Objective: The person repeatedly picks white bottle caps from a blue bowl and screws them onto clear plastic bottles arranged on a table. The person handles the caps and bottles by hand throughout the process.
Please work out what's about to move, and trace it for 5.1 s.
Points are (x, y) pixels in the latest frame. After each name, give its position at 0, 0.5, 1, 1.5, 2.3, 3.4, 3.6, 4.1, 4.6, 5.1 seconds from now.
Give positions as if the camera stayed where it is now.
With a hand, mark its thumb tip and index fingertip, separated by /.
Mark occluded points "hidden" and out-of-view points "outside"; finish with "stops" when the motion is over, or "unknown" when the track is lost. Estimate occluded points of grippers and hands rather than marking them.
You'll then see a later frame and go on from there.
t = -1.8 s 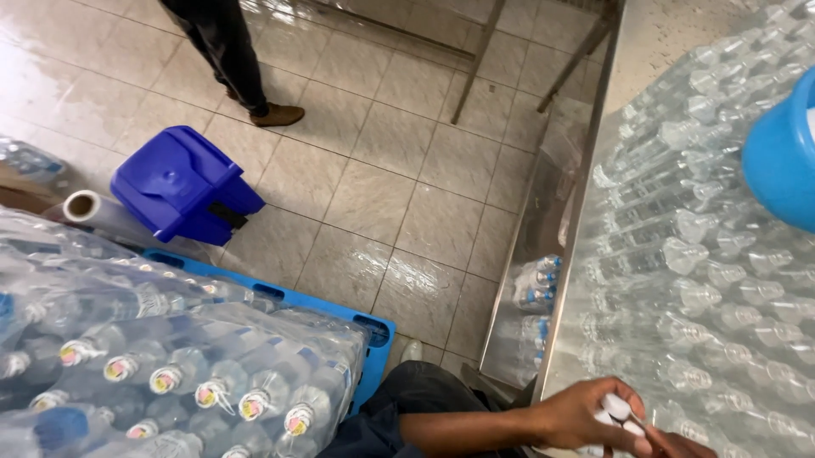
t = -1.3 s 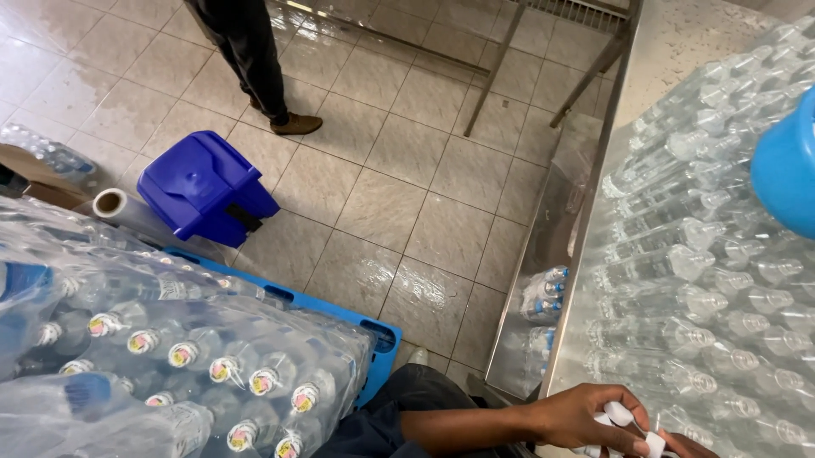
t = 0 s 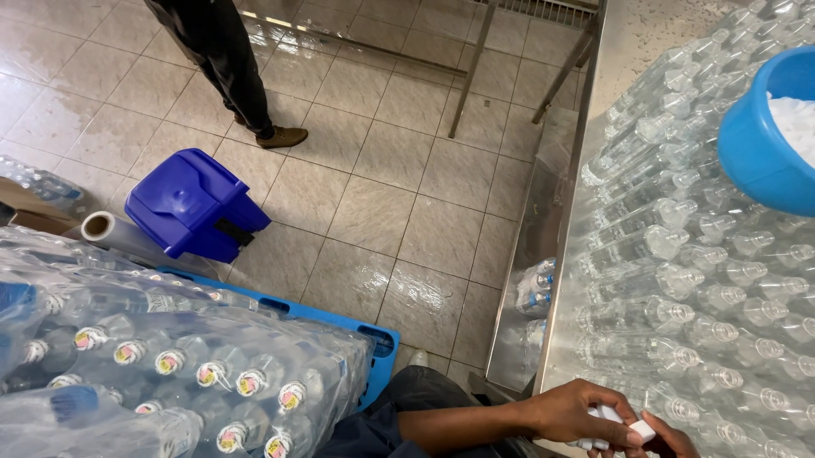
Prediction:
handful of white bottle caps: (601, 426) (600, 427) (600, 427) (602, 430) (600, 442) (597, 442) (597, 447) outside outside outside
white bottle cap: (642, 431) (644, 432) (640, 431) (643, 434) (648, 447) (648, 448) (646, 452) outside outside outside
left hand: (635, 436)/(635, 438) (636, 436)/(637, 438) (637, 432)/(635, 437) (638, 435)/(637, 438) (641, 444)/(640, 449) (638, 446)/(642, 446) (638, 450)/(640, 451) outside outside outside

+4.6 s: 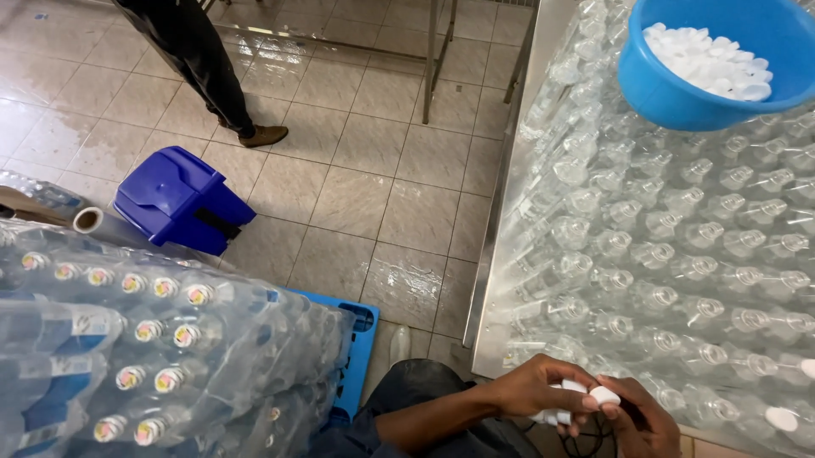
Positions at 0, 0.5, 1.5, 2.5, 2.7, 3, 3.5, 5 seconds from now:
handful of white bottle caps: (560, 403) (516, 415) (433, 357) (456, 309) (461, 309) (471, 315) (486, 339) (613, 373)
white bottle cap: (605, 397) (636, 432) (806, 331) (795, 332) (794, 325) (795, 326) (804, 319) (804, 319)
left hand: (589, 403)/(601, 399) (534, 393)/(536, 382) (436, 326)/(437, 321) (466, 284)/(468, 279) (472, 285)/(473, 283) (483, 291)/(484, 288) (489, 306)/(488, 301) (633, 359)/(621, 340)
right hand: (606, 404)/(601, 380) (614, 430)/(604, 406) (789, 321)/(781, 316) (792, 321)/(779, 322) (792, 321)/(780, 320) (791, 311)/(776, 314) outside outside

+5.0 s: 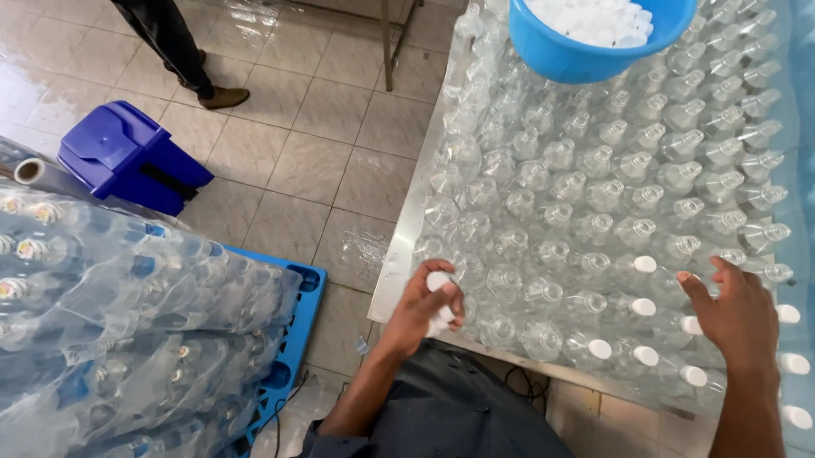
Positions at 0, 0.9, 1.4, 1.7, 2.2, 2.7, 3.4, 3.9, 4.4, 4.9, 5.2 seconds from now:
handful of white bottle caps: (441, 300) (399, 333) (411, 326) (425, 315) (428, 310) (446, 317) (440, 336) (427, 337) (437, 336) (459, 340) (456, 355)
white bottle cap: (438, 281) (595, 297) (606, 308) (603, 307) (603, 298) (599, 292) stops
white bottle cap: hidden hidden hidden hidden hidden (463, 317) (564, 340) (550, 335) (544, 335) (555, 328) (555, 328)
left hand: (457, 286)/(456, 271) (429, 338)/(445, 321) (439, 318)/(448, 311) (454, 306)/(461, 300) (453, 296)/(459, 286) (473, 324)/(486, 291) (476, 306)/(478, 313) (458, 308)/(463, 311) (467, 312)/(472, 317) (481, 310)/(492, 314) (479, 319)/(490, 322)
right hand: (678, 272)/(703, 256) (592, 306)/(608, 292) (602, 299)/(603, 298) (605, 308)/(598, 305) (603, 301)/(614, 295) (473, 339)/(477, 317) (570, 345)/(570, 336) (559, 332)/(553, 325) (545, 333)/(543, 330) (510, 352)/(525, 337) (466, 362)/(473, 338)

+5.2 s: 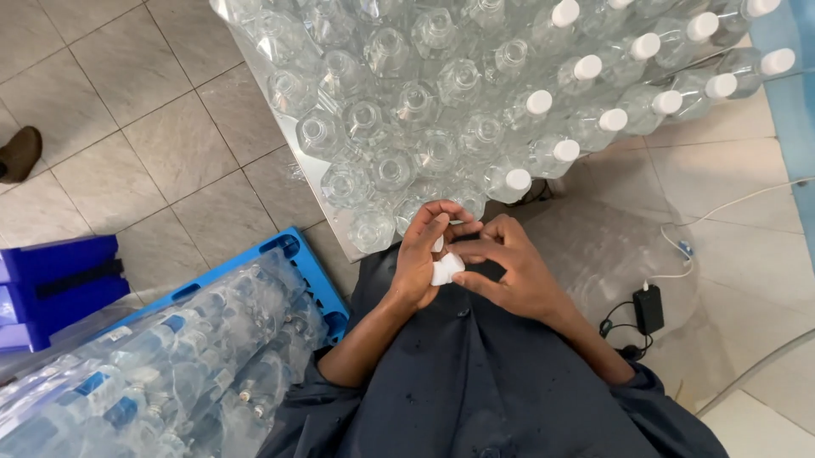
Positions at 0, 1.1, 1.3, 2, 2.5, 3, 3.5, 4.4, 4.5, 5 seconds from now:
handful of white bottle caps: (446, 263) (419, 289) (420, 278) (423, 276) (418, 292) (386, 302) (389, 297) (415, 240) (413, 236) (408, 261)
white bottle cap: hidden hidden hidden (437, 262) (493, 153) (454, 140) stops
white bottle cap: hidden hidden hidden hidden hidden hidden hidden (407, 225) (422, 207) (500, 115)
left hand: (442, 215)/(454, 208) (436, 242)/(448, 248) (435, 236)/(446, 227) (451, 279)/(442, 208) (437, 250)/(434, 216) (367, 255)/(384, 247) (369, 254)/(381, 245) (382, 200)/(407, 195) (393, 202)/(422, 192) (402, 226)/(401, 188)
right hand: (458, 273)/(448, 246) (475, 196)/(471, 187) (480, 191)/(475, 183) (456, 273)/(422, 242) (483, 178)/(487, 135) (455, 152)/(450, 128) (443, 146)/(438, 133) (420, 249)/(404, 210) (407, 260)/(398, 228) (489, 138)/(493, 107)

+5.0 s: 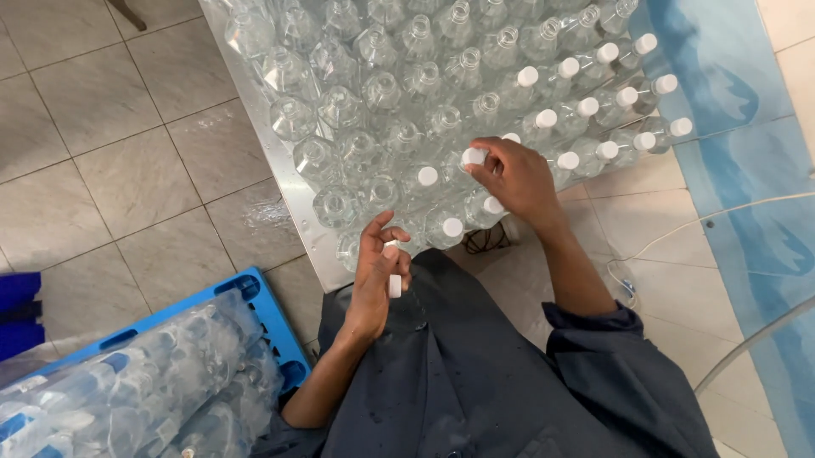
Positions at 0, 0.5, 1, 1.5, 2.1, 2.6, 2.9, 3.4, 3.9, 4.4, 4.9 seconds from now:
white bottle cap: hidden hidden hidden (379, 271) (485, 134) (505, 97) (494, 94) (488, 101) (487, 108) (486, 105) (497, 96)
left hand: (391, 245)/(388, 213) (385, 245)/(389, 221) (380, 229)/(390, 216) (366, 227)/(375, 220) (317, 259)/(337, 239) (336, 240)/(349, 219) (381, 228)/(389, 212) (388, 12)/(392, 3) outside outside outside
right hand: (466, 175)/(469, 150) (462, 153)/(458, 154) (471, 159)/(464, 161) (381, 277)/(376, 262) (477, 152)/(489, 120) (507, 111)/(504, 88) (495, 103)/(483, 92) (487, 100)/(470, 108) (484, 106)/(468, 115) (484, 102)/(466, 108) (512, 88)/(501, 74)

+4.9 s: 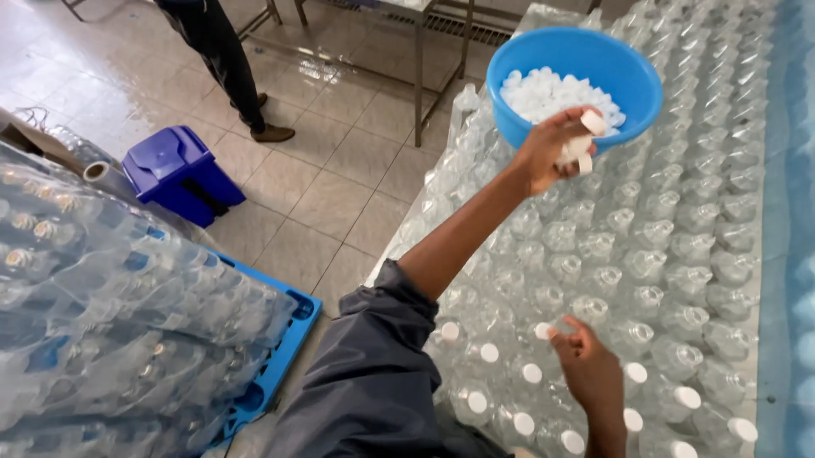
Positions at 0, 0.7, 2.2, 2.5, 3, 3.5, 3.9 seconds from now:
handful of white bottle caps: (579, 144) (451, 343) (505, 391) (469, 398) (413, 393) (416, 444) outside
white bottle cap: hidden (711, 448) hidden (739, 379) stops
white bottle cap: hidden hidden (513, 376) (485, 383) (576, 373) (765, 350) (741, 343)
left hand: (594, 126)/(600, 118) (455, 339)/(461, 323) (518, 373)/(533, 362) (485, 377)/(505, 365) (420, 363)/(437, 368) (436, 411)/(431, 439) outside
right hand: (558, 335)/(567, 324) (700, 440)/(717, 439) (688, 370)/(710, 355) (489, 396)/(485, 373) (573, 379)/(597, 363) (773, 343)/(774, 349) (745, 337)/(733, 335)

